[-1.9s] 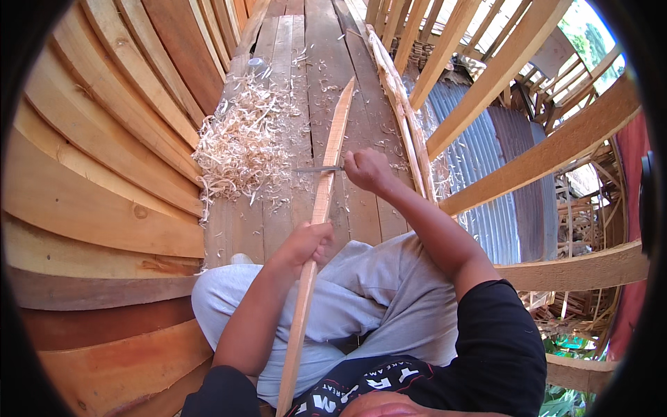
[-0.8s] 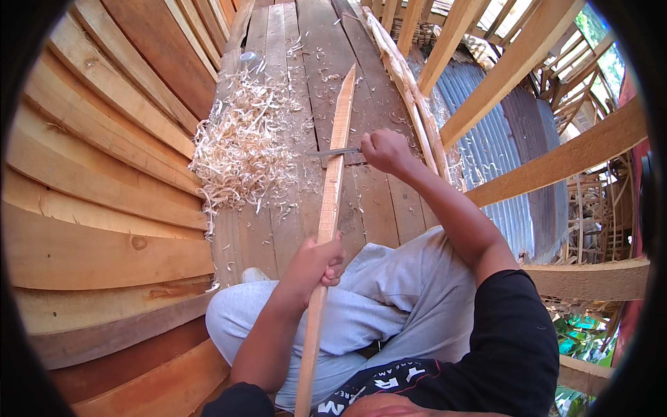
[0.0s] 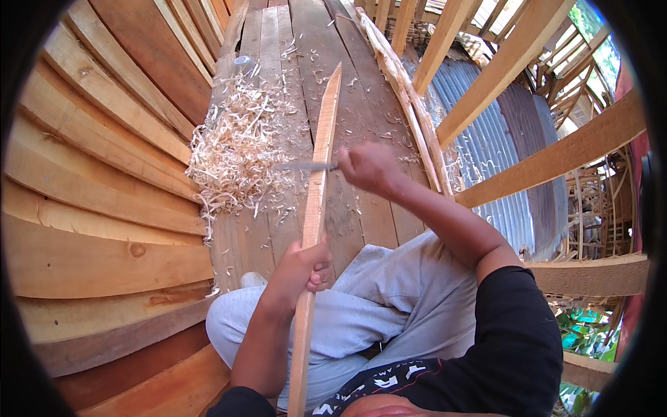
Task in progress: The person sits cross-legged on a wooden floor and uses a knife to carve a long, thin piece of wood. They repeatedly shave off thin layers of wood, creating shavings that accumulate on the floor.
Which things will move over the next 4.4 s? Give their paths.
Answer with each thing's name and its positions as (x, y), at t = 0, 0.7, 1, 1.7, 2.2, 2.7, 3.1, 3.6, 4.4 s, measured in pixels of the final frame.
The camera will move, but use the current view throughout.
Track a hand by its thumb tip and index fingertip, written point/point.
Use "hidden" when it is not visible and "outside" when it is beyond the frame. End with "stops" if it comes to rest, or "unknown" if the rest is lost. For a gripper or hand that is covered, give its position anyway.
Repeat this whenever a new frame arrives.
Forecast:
long pointed wooden piece: (312, 229) (299, 222) (304, 225) (309, 226) (310, 227) (324, 234) (332, 242) (330, 246) (371, 256)
small steel knife: (318, 166) (317, 180) (326, 154) (319, 154) (318, 158) (360, 122) (341, 148) (343, 152) hidden
left hand: (334, 254)/(328, 243) (321, 251)/(316, 238) (321, 251)/(316, 238) (327, 252)/(322, 242) (330, 252)/(324, 248) (341, 256)/(336, 254) (349, 247)/(344, 250) (227, 362)/(216, 345) (269, 387)/(245, 375)
right hand: (349, 146)/(361, 163) (342, 152)/(357, 169) (342, 150)/(354, 168) (341, 143)/(351, 160) (348, 139)/(360, 158) (371, 117)/(371, 150) (335, 163)/(346, 188) (336, 171)/(350, 191) (352, 155)/(366, 172)

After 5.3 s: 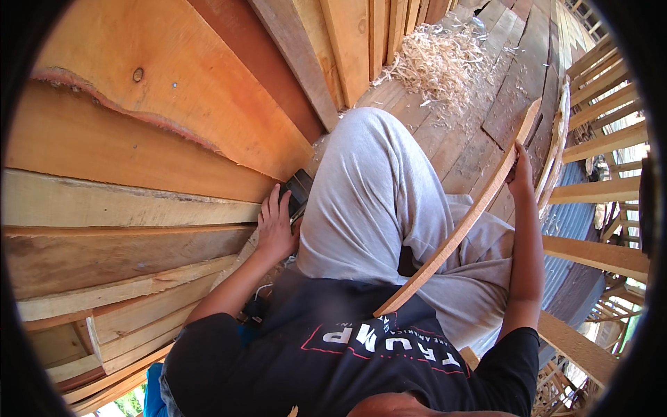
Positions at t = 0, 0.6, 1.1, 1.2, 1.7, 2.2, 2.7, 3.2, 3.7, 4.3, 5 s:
long pointed wooden piece: (475, 213) (477, 212) (476, 212) (476, 212) (474, 212) (466, 208) (464, 200) (445, 186) (437, 167) (476, 164) (474, 162)
small steel knife: hidden hidden hidden hidden hidden hidden (529, 137) (530, 133) (519, 133) (510, 152) (534, 130)
left hand: (298, 221)/(286, 192) (302, 223)/(293, 197) (301, 223)/(284, 196) (301, 224)/(281, 197) (299, 228)/(277, 205) (293, 223)/(269, 198) (288, 227)/(273, 201) (391, 237)/(420, 211) (473, 159)/(468, 165) (506, 162)/(499, 161) (502, 173)/(491, 171)

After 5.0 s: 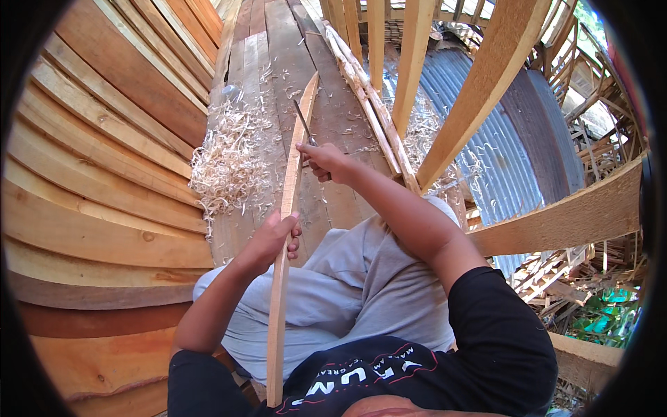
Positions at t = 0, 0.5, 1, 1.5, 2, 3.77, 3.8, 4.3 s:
long pointed wooden piece: (285, 224) (270, 232) (264, 224) (272, 219) (272, 225) (282, 229) (283, 230) (276, 227)
small steel knife: (305, 127) (283, 164) (267, 180) (278, 141) (286, 157) (294, 179) (295, 179) (296, 152)
left hand: (297, 212)/(296, 217) (261, 198)/(260, 209) (270, 180)/(282, 192) (260, 190)/(289, 189) (266, 198)/(287, 206) (282, 203)/(290, 210) stops
right hand: (298, 146)/(305, 163) (277, 186)/(289, 199) (266, 206)/(275, 215) (292, 152)/(299, 167) (304, 165)/(307, 160) (306, 163)/(320, 173) (306, 161)/(320, 171) (310, 140)/(323, 153)

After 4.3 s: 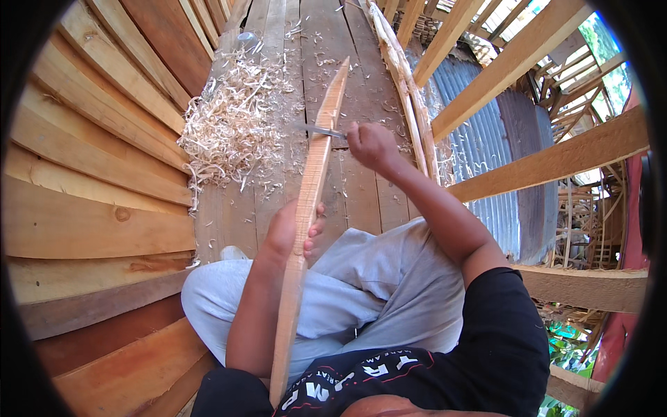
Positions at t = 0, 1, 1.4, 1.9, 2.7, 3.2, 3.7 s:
long pointed wooden piece: (303, 224) (299, 223) (318, 230) (289, 225) (293, 229) (298, 231) (305, 231)
small steel knife: (328, 132) (325, 129) (367, 93) (296, 178) (313, 148) (321, 147) (331, 131)
left hand: (310, 197)/(321, 209) (306, 201)/(319, 213) (319, 213)/(332, 226) (293, 198)/(309, 212) (289, 196)/(307, 212) (291, 196)/(311, 211) (296, 196)/(314, 213)
right hand: (352, 124)/(359, 141) (350, 119)/(353, 136) (373, 105)/(376, 122) (331, 150)/(342, 166) (334, 138)/(343, 157) (337, 129)/(344, 146) (342, 125)/(348, 143)

